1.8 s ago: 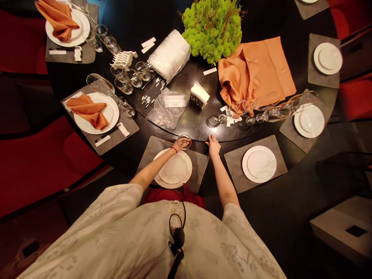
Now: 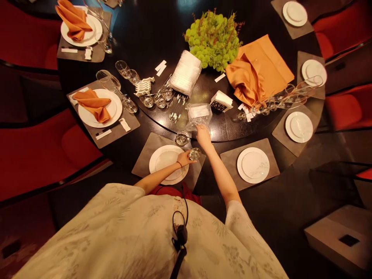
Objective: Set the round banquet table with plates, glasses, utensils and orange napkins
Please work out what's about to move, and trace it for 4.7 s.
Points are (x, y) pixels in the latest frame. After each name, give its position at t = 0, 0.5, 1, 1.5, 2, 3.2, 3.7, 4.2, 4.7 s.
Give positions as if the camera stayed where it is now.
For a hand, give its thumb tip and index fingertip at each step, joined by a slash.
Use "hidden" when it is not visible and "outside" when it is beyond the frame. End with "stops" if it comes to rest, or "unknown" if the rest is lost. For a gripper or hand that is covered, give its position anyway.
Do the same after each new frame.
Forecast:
small clear glass pitcher: (194, 155) (198, 145) (194, 144) stops
clear plastic bag: (199, 115) (200, 116) (207, 121) (226, 152) (201, 118) (201, 118) (201, 118) (201, 118) (202, 109)
white and purple wet wipe packet: hidden hidden hidden hidden (204, 180) (143, 163) stops
left hand: (195, 161)/(192, 152) (199, 151)/(194, 144) (195, 152)/(192, 147) (219, 145)/(219, 144) (204, 164)/(205, 156) (138, 165)/(138, 160) (138, 165)/(137, 160) (147, 146)/(147, 139) (154, 108)/(145, 105)
right hand: (199, 131)/(195, 129) (193, 114)/(188, 111) (213, 119)/(208, 111) (243, 170)/(235, 162) (215, 177)/(214, 173) (185, 170)/(185, 168) (184, 170)/(183, 168) (210, 145)/(215, 143) (205, 119)/(207, 119)

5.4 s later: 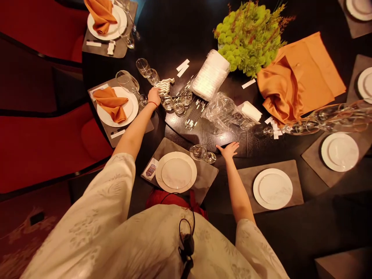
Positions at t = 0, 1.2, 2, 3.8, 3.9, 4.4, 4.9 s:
white ceramic chopstick rest: (158, 89) (199, 190) (205, 177) stops
pair of black chopsticks: hidden hidden hidden (222, 140) (225, 151) (202, 202) (187, 226)
small white toothpick packet: (183, 70) (183, 70) (183, 70) hidden (184, 136) (188, 192) (183, 213)
round black lazy Susan: (227, 60) (231, 52) stops
left hand: (158, 94)/(160, 92) (193, 196)/(198, 198) (176, 197)/(182, 198) unknown
right hand: (216, 143)/(234, 141) (202, 193)/(201, 194) (212, 179)/(212, 181) (224, 151)/(222, 148) (222, 165)/(219, 159) (200, 213)/(198, 201) (191, 218)/(186, 218)

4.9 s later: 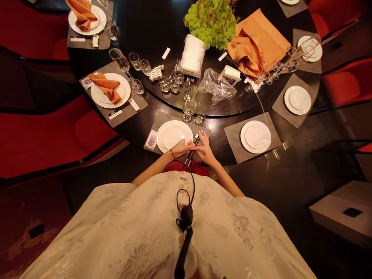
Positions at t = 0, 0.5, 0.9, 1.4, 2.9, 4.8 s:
small white toothpick packet: (187, 139) (186, 139) (182, 141) (180, 142) (196, 153) (193, 153)
left hand: (197, 145)/(189, 145) (196, 141)/(188, 142) (188, 145)/(184, 147) (186, 145)/(181, 148) (182, 147)/(182, 149) (204, 158)/(202, 162)
right hand: (194, 149)/(190, 150) (188, 153)/(189, 151) (192, 153)/(192, 153) (190, 151)/(192, 149) (196, 152)/(196, 152) outside

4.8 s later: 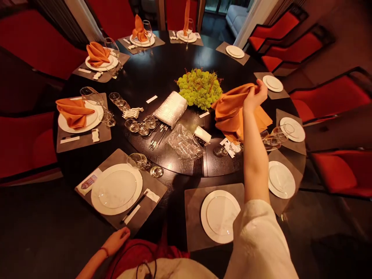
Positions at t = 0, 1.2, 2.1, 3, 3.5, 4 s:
orange cloth napkin: (234, 105) outside hidden outside outside outside
left hand: (133, 232)/(130, 236) outside unknown
right hand: (256, 88)/(253, 84) outside unknown

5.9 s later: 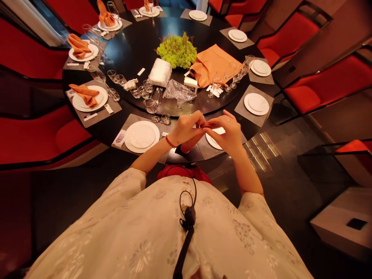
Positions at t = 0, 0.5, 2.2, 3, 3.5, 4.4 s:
orange cloth napkin: (195, 138) (205, 148) (197, 138) (195, 141) (195, 139) (194, 143)
left hand: (212, 132)/(200, 126) (202, 139)/(198, 138) (179, 152)/(173, 154) (172, 157)/(175, 157) (175, 153)/(175, 154) (176, 154)/(175, 153)
right hand: (204, 128)/(204, 123) (211, 131)/(209, 132) (192, 164)/(195, 165) (195, 173)/(193, 168) (191, 171)/(189, 166) (195, 164)/(196, 165)

